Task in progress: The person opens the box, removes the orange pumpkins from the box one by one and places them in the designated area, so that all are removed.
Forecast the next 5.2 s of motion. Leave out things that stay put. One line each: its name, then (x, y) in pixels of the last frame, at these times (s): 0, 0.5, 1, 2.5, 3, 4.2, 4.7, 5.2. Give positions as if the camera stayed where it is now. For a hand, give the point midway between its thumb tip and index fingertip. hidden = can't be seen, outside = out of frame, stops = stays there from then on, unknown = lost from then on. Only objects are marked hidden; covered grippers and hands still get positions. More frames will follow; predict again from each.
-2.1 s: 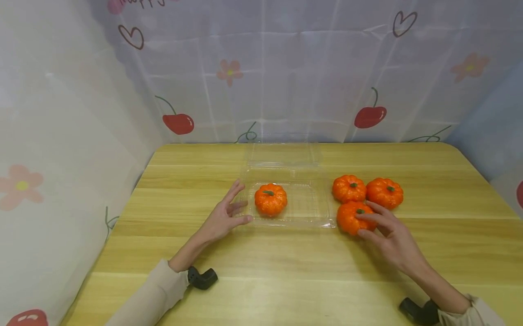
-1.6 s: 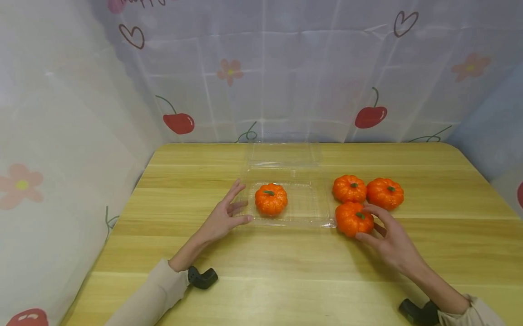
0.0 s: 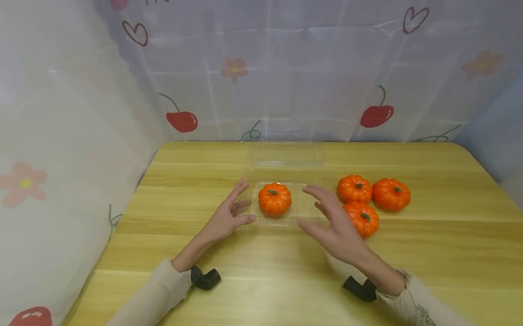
small orange pumpkin: (275, 199) (274, 198) (274, 200) (274, 199) (276, 192) (293, 202) (305, 201) (315, 206)
right hand: (302, 206) (270, 193) (271, 199) (273, 197) (274, 191) (287, 201) (302, 200) (311, 206)

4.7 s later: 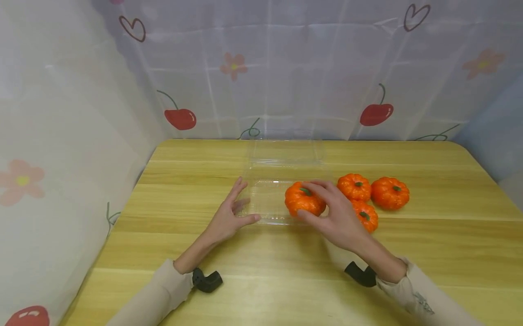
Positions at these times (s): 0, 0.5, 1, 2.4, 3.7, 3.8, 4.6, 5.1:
small orange pumpkin: (305, 200) (315, 205) (329, 208) (387, 212) (400, 218) (400, 218) (399, 222) (398, 224)
right hand: (301, 199) (311, 205) (324, 208) (384, 208) (400, 214) (400, 214) (400, 217) (397, 220)

